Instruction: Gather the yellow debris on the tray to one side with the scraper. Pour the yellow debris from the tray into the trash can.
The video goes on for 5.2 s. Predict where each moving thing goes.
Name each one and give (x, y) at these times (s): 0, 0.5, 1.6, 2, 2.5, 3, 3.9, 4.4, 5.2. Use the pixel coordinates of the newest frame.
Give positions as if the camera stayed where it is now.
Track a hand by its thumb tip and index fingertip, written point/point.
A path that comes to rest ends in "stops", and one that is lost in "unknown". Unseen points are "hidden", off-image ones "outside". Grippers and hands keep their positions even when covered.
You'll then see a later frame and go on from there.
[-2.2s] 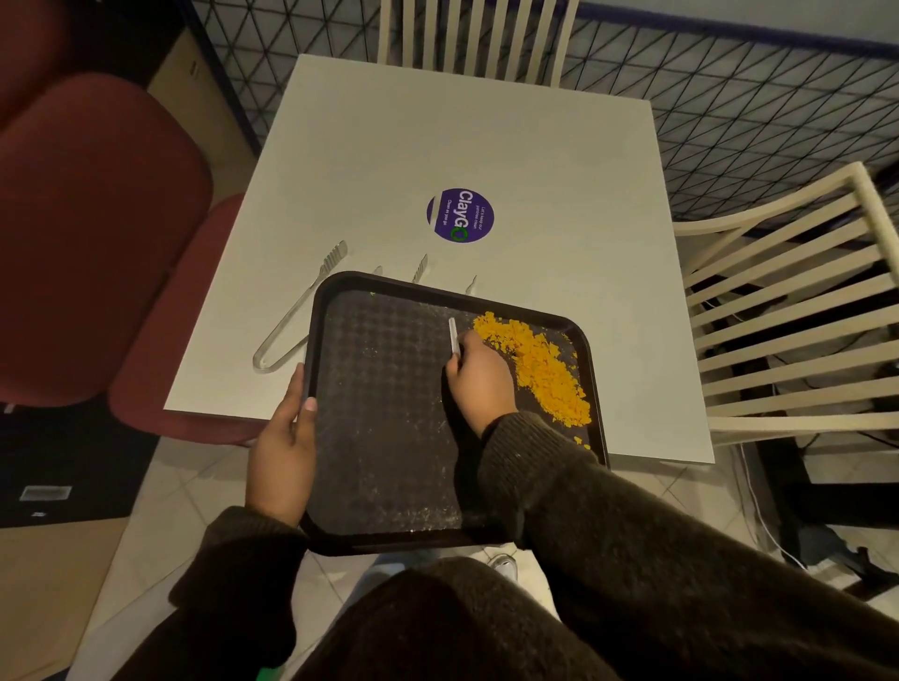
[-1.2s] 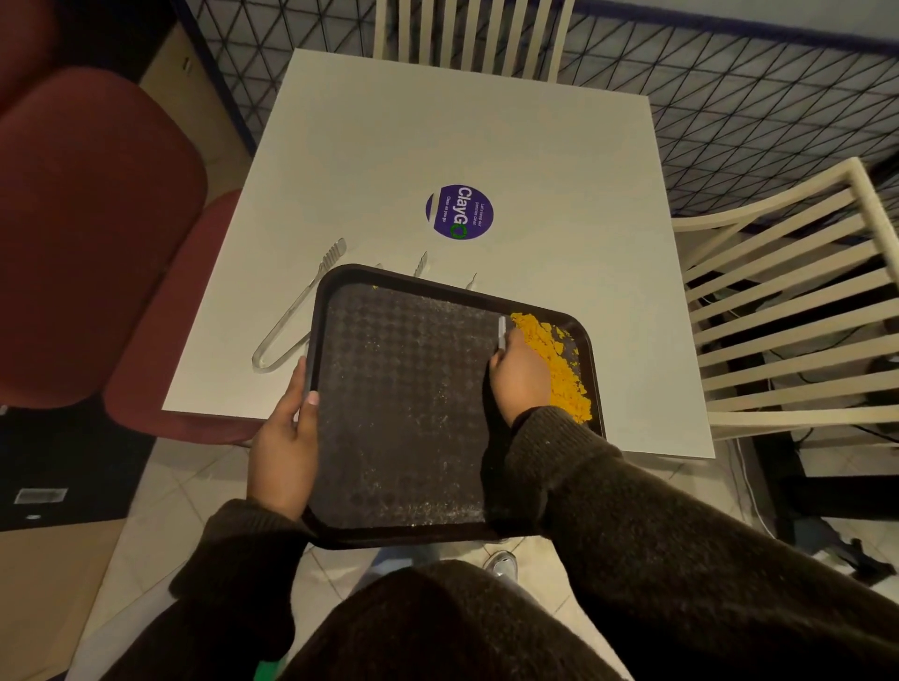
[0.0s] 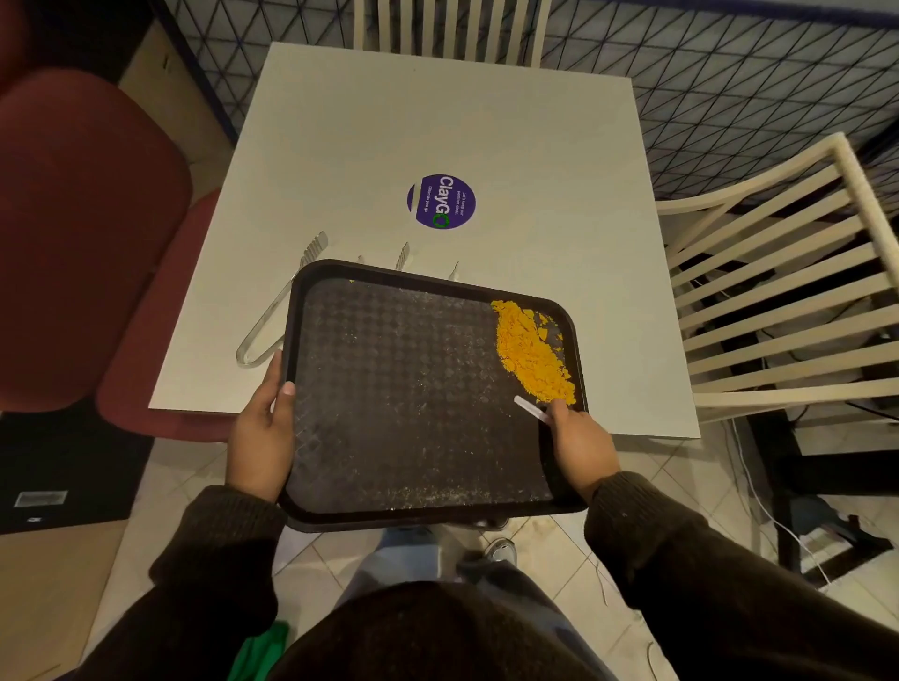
dark brown tray: (431, 396) (433, 396) (431, 404) (419, 423) (478, 584) outside (473, 643) (478, 629) (486, 602)
small white scraper: (531, 409) (543, 417) (504, 336) (497, 353) (534, 483) (452, 638) (465, 558) (460, 559) (464, 541)
pile of yellow debris: (534, 352) (532, 350) (514, 335) (531, 356) (565, 445) (493, 587) (500, 540) (489, 539) (485, 528)
left hand: (290, 378)/(283, 344) (290, 378)/(282, 343) (288, 391)/(289, 372) (307, 401)/(314, 406) (332, 632)/(338, 610) outside (360, 657)/(353, 642) (390, 670)/(379, 639) (397, 654)/(395, 630)
right hand: (558, 428)/(552, 417) (569, 424)/(568, 421) (517, 342)/(520, 345) (540, 412)/(527, 391) (608, 592)/(618, 540) outside (539, 673)/(533, 654) (547, 624)/(543, 610) (552, 577)/(546, 569)

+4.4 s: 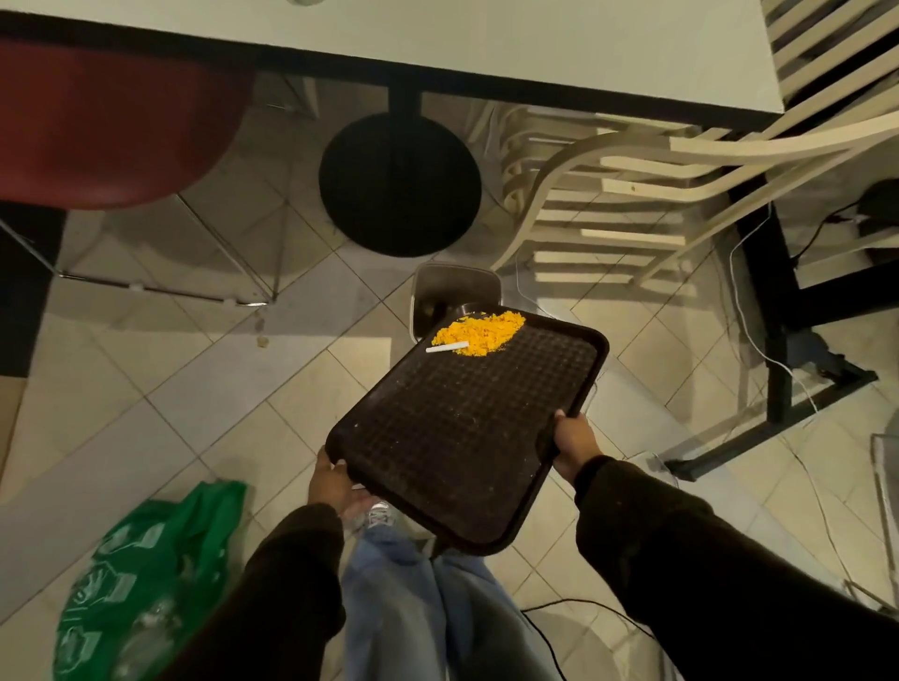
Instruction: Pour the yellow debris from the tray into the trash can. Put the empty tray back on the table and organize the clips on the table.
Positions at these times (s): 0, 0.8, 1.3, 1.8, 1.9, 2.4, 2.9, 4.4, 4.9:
dark brown tray: (471, 421) (480, 391) (479, 363) (474, 335) (474, 335) (475, 325) (478, 322) (752, 438) (485, 18)
small white scraper: (447, 347) (451, 326) hidden hidden hidden hidden hidden hidden hidden
pile of yellow debris: (480, 333) (479, 319) (459, 312) (437, 309) stops
left hand: (362, 465)/(347, 439) (370, 448)/(367, 430) (375, 424)/(385, 419) (397, 416)/(407, 418) (403, 413)/(410, 417) (409, 406)/(412, 404) (413, 407)/(420, 406) (178, 517)/(279, 432) (50, 175)/(55, 108)
right hand: (554, 413)/(546, 404) (560, 360)/(550, 360) (539, 322)/(544, 311) (536, 287)/(534, 282) (533, 287)/(530, 285) (533, 282)/(527, 287) (536, 275)/(531, 277) outside (680, 169)/(865, 52)

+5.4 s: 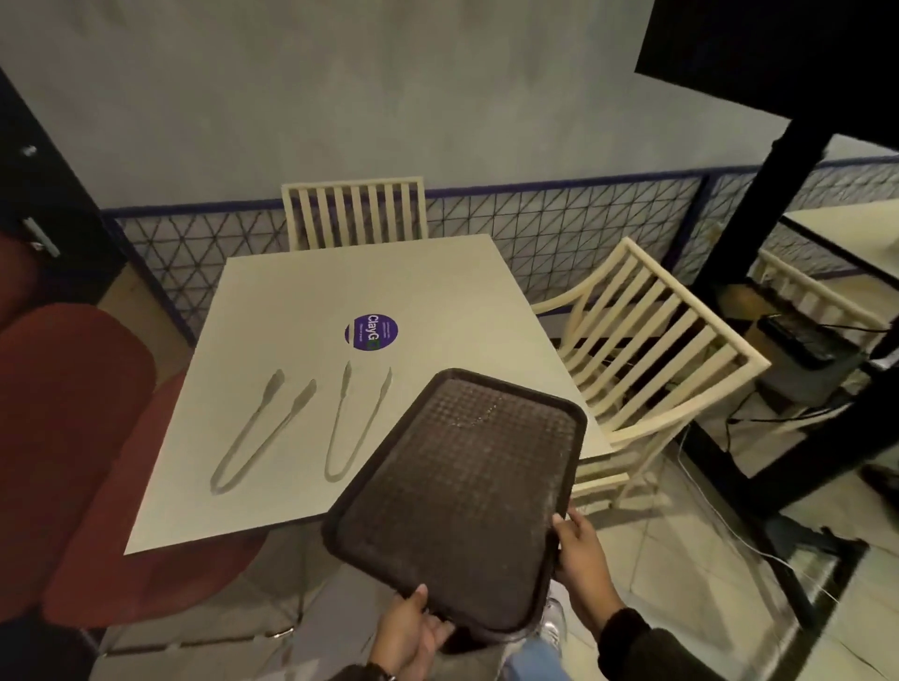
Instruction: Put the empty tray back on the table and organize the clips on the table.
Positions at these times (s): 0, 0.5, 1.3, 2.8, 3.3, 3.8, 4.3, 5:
dark brown tray: (464, 498) (505, 401) (471, 356) (451, 281) stops
metal tongs: (355, 420) (355, 420) (355, 420) (355, 420) (355, 420) (356, 411) (402, 335) (468, 253)
left hand: (426, 591)/(432, 567) (526, 491)/(539, 491) (451, 417)/(412, 401) (368, 375)/(372, 369) (279, 453)/(286, 441) (234, 444)/(242, 437) (331, 362)/(341, 357) (394, 348)/(380, 333)
right hand: (551, 516)/(560, 507) (575, 472)/(587, 431) (539, 404)/(547, 351) (462, 372)/(459, 362) (354, 422)/(344, 418) (329, 431)/(341, 419) (399, 358)/(398, 333) (460, 268)/(471, 249)

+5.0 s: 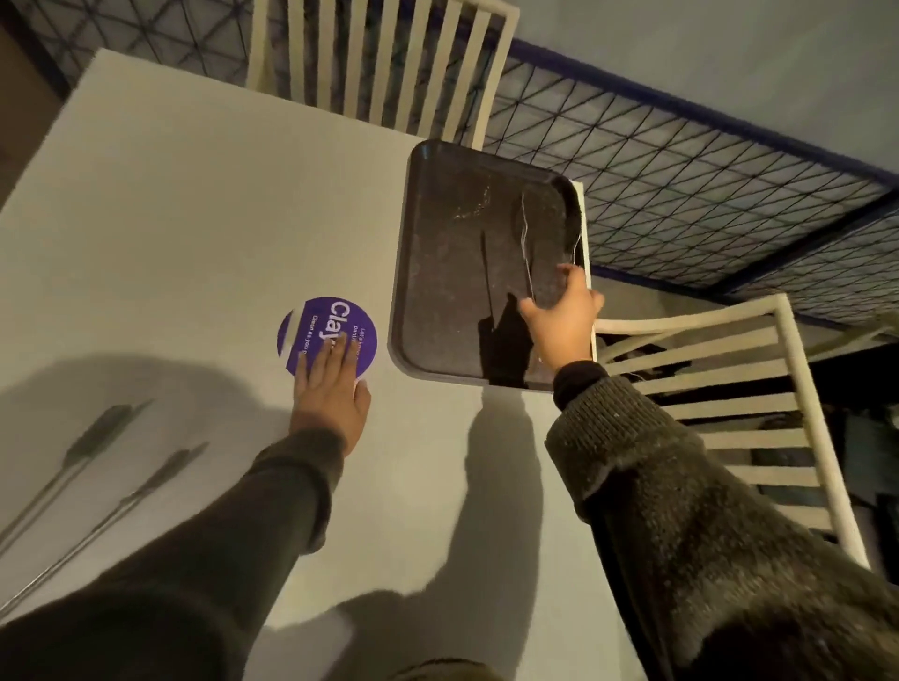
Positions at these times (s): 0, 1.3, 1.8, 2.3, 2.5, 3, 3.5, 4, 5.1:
metal tongs: (551, 267) (534, 253) (534, 261) stops
metal tongs: (84, 498) (84, 498) (84, 498) (84, 498) (83, 506) (130, 469) (366, 341) (446, 248) (457, 249)
left hand: (359, 387)/(344, 347) (364, 368)/(348, 365) (362, 380)/(350, 342) outside outside (63, 581)/(24, 530) (359, 432)/(326, 383) (477, 312)/(443, 278) (477, 284)/(431, 260)
right hand: (526, 299)/(560, 266) (518, 279)/(553, 261) (446, 357)/(478, 322) (103, 572)/(141, 501) (52, 593)/(79, 522) (85, 560)/(110, 491) (424, 480)/(449, 446) (515, 473)/(535, 446) (515, 473)/(532, 452)

